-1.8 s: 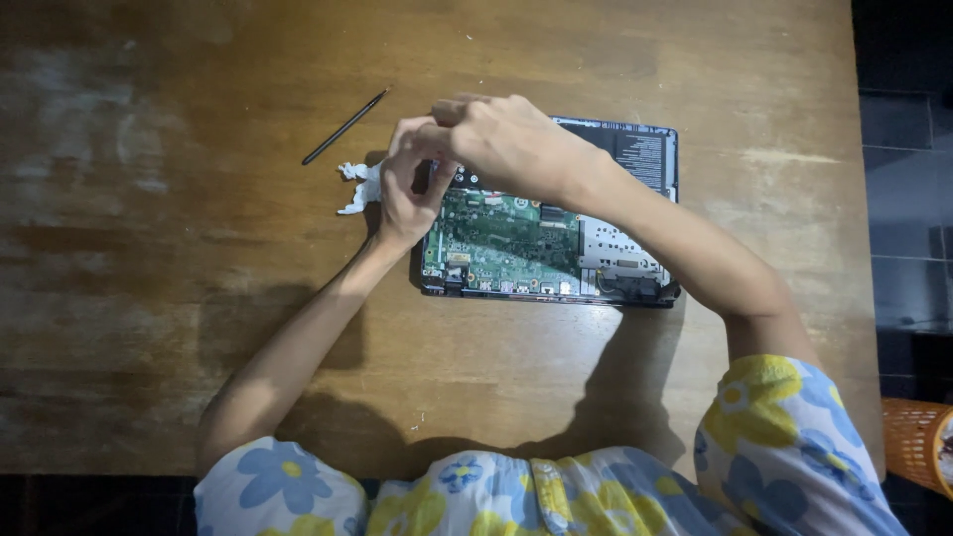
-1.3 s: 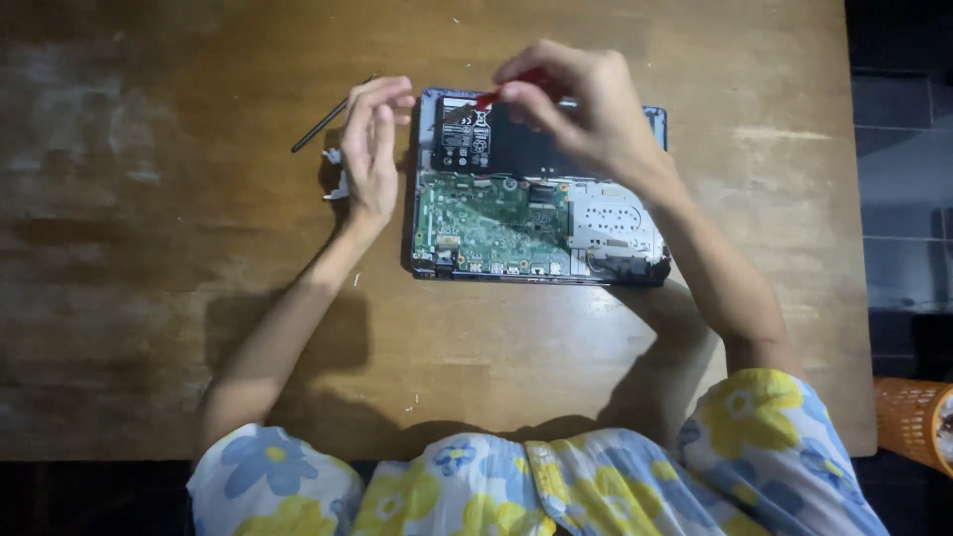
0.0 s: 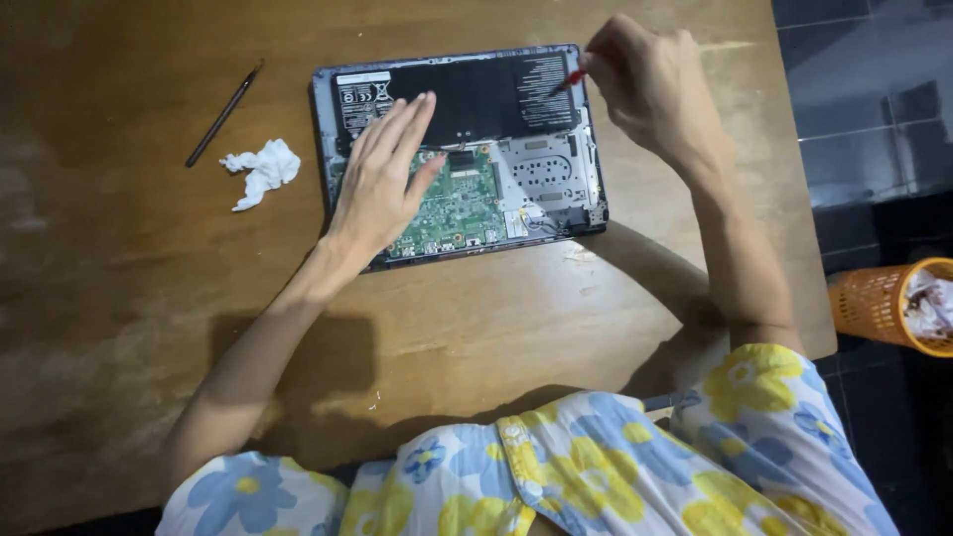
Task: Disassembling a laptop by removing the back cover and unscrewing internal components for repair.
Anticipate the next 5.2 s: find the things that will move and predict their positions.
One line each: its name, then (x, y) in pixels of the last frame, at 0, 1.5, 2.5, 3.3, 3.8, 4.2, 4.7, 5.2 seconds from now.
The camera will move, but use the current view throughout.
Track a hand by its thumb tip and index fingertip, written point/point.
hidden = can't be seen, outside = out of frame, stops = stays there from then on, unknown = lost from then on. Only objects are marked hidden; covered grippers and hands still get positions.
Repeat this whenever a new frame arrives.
red-handled screwdriver: (576, 76) (604, 95) (612, 91) (602, 92) (599, 94) (604, 98) (609, 104) (591, 106)
left hand: (443, 159)/(428, 98) (450, 174)/(439, 116) stops
right hand: (589, 54)/(596, 61) (615, 70)/(614, 78) (629, 87)/(626, 70) (625, 85)/(609, 72) (625, 91)/(603, 77) (625, 97)/(615, 87) (637, 102)/(618, 83) (600, 111)/(594, 81)

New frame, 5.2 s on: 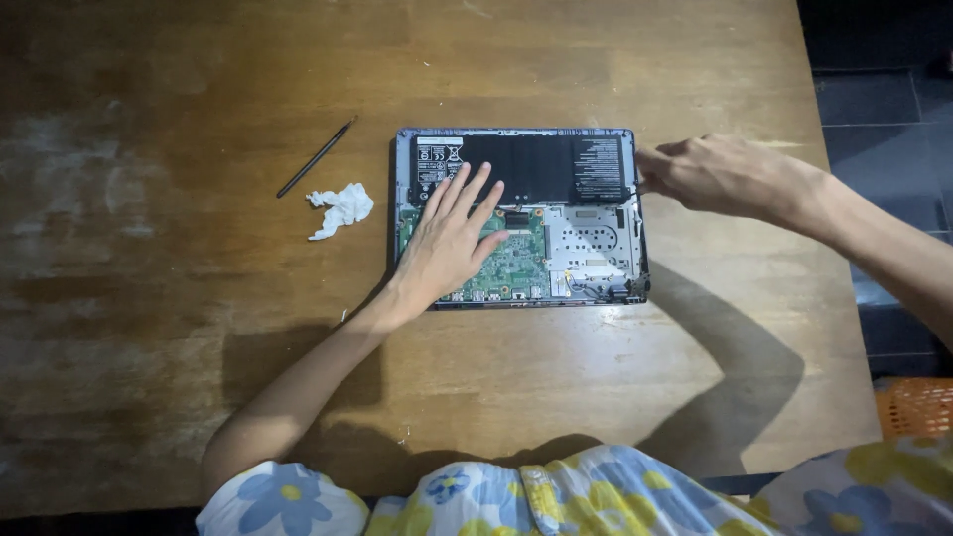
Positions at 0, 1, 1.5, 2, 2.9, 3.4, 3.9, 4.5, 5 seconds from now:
red-handled screwdriver: (642, 188) (648, 183) (649, 183) (654, 183) stops
left hand: (508, 234)/(502, 183) (508, 235)/(502, 183) (508, 234)/(502, 185) (580, 210)/(591, 188) (600, 203)/(614, 178) (621, 194)/(633, 191) (623, 195)/(632, 194) (634, 198)/(630, 191) (621, 192)/(631, 194)
right hand: (650, 192)/(647, 166) (669, 175)/(661, 164) (677, 181)/(664, 169) (664, 189)/(650, 180) (668, 177)/(673, 166) (668, 176)/(674, 170) (667, 178)/(673, 170) (669, 181)/(690, 176) (663, 177)/(676, 164)

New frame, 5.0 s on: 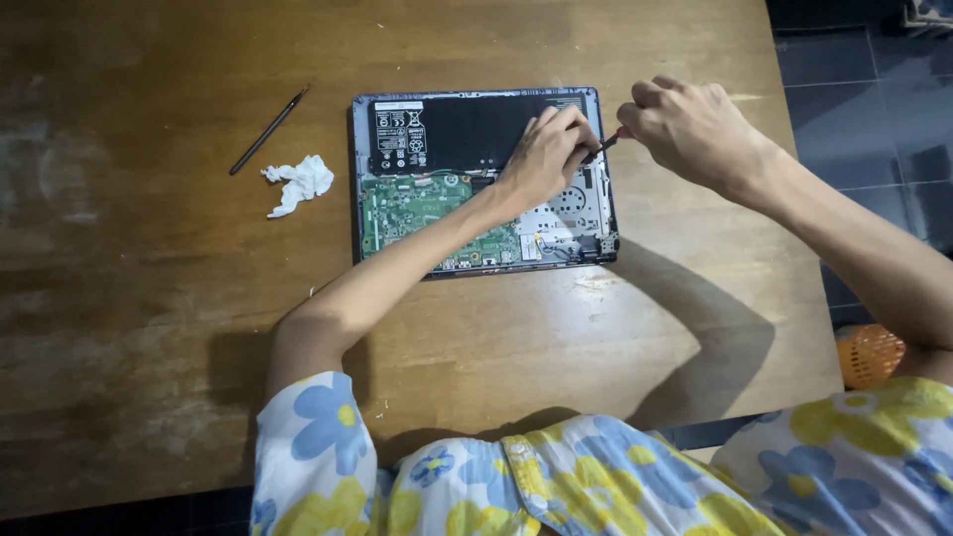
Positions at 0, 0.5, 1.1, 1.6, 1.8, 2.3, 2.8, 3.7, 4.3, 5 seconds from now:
red-handled screwdriver: (621, 134) (620, 136) (620, 134) (620, 134) (608, 140) hidden hidden (607, 137) (623, 132) (596, 124)
left hand: (584, 151)/(594, 152) (583, 150)/(595, 153) (583, 150)/(595, 152) (584, 151)/(594, 153) (608, 153)/(600, 148) (621, 152)/(607, 147) (623, 151)/(596, 133) (623, 160)/(608, 144) (584, 135)/(598, 120) (555, 147)/(562, 139)
right hand: (623, 132)/(636, 118) (627, 133)/(637, 122) (625, 134)/(639, 123) (625, 133)/(637, 123) (629, 133)/(602, 122) (625, 137)/(623, 135) (618, 139)/(609, 134) (622, 138)/(628, 128) (625, 125)/(631, 113) (602, 117)/(608, 111)

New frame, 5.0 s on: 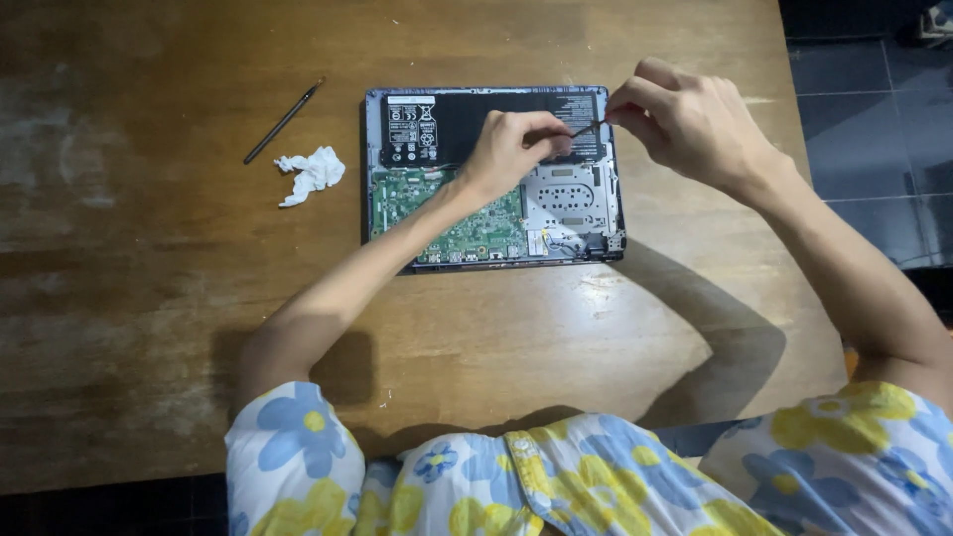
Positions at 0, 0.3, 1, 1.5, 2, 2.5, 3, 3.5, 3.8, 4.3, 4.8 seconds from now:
red-handled screwdriver: (606, 121) (589, 120) (623, 152) (643, 155) (641, 157) (642, 156) (645, 152) (643, 153) (637, 158) (645, 145) (652, 134)
left hand: (565, 144)/(572, 136) (533, 120)/(539, 112) (540, 184)/(554, 162) (609, 175)/(606, 173) (610, 179)/(599, 178) (606, 177)/(609, 180) (600, 175)/(612, 169) (603, 176)/(617, 168) (603, 177)/(614, 170) (636, 168)/(640, 168) (643, 166)/(645, 154)
right hand: (612, 114)/(619, 108) (593, 114)/(595, 111) (629, 117)/(632, 130) (652, 126)/(654, 138) (653, 129)/(655, 140) (654, 128)/(657, 140) (658, 125)/(659, 133) (653, 127)/(657, 135) (638, 140)/(647, 144) (653, 156)/(634, 148) (646, 149)/(657, 133)

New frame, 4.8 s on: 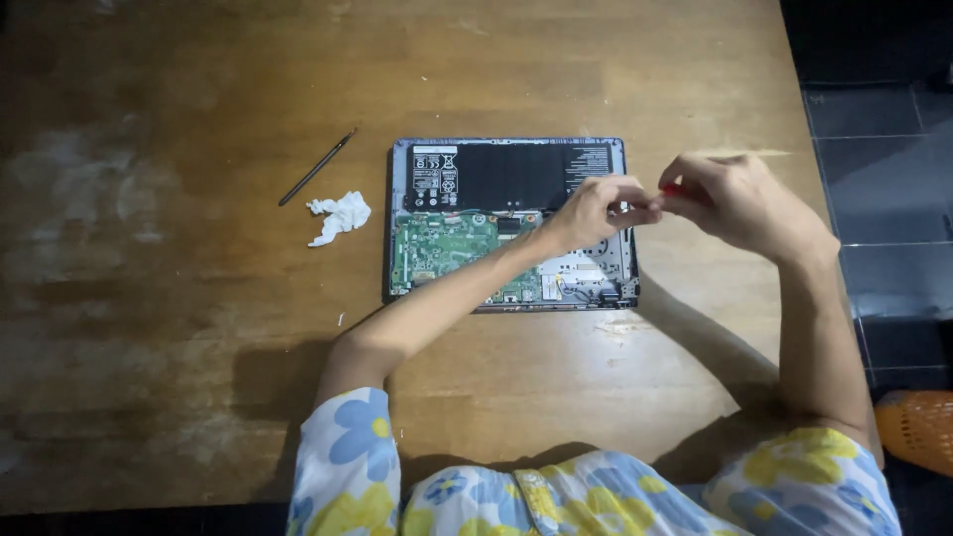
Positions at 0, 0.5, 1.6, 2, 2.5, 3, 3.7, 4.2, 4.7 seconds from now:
red-handled screwdriver: (666, 194) (653, 205) (661, 201) (656, 205) (659, 197) (656, 210) (657, 207) (662, 205) (654, 200)
left hand: (658, 222)/(660, 210) (656, 225)/(665, 211) (656, 220)/(667, 207) (661, 222)/(668, 211) (663, 225)/(658, 207) (662, 219)/(671, 206) (652, 217)/(666, 201) (656, 220)/(671, 193) (659, 211)/(668, 192)
right hand: (660, 207)/(671, 192) (653, 212)/(656, 206) (661, 212)/(654, 198) (660, 215)/(671, 208) (667, 205)/(673, 197) (662, 209)/(658, 209) (666, 204)/(661, 203) (665, 208)/(655, 200) (663, 202)/(663, 198)

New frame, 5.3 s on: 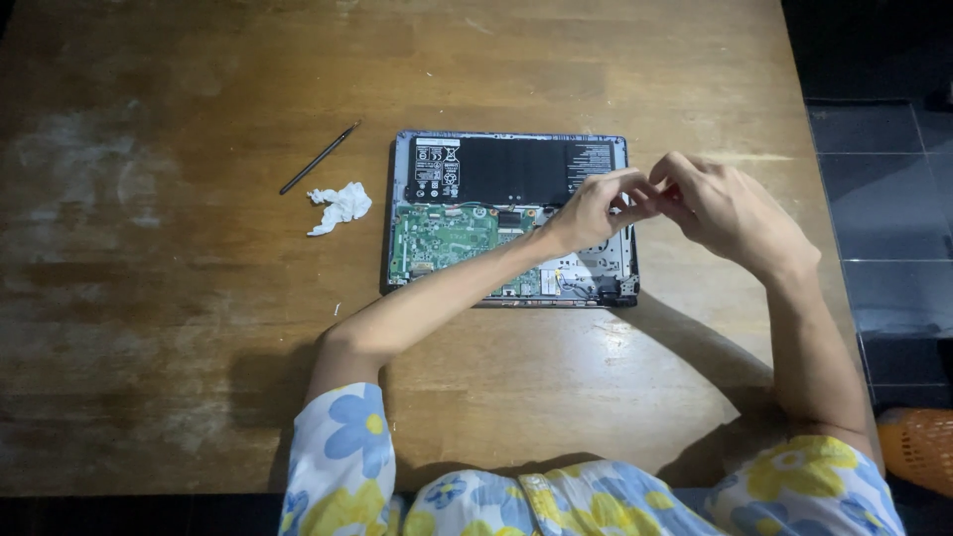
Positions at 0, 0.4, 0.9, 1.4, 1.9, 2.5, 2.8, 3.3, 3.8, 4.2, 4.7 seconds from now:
red-handled screwdriver: (660, 198) (657, 192) (648, 193) (659, 196) (662, 198) (657, 196) (656, 203) (678, 157) (653, 169) (550, 165) (418, 188)
left hand: (655, 212)/(660, 200) (656, 215)/(660, 198) (660, 214)/(665, 191) (659, 213)/(665, 197) (660, 215)/(663, 200) (659, 212)/(662, 197) (663, 215)/(668, 185) (640, 175)/(653, 154) (567, 172)/(575, 162) (518, 177)/(526, 161) (421, 208)/(422, 189)
right hand: (656, 196)/(663, 186) (644, 198)/(663, 190) (664, 192)/(662, 189) (666, 200)/(667, 195) (664, 212)/(662, 196) (662, 202)/(656, 191) (663, 196)/(663, 187) (706, 138)/(705, 143) (674, 149)/(679, 153) (560, 146)/(570, 150) (417, 176)/(418, 175)

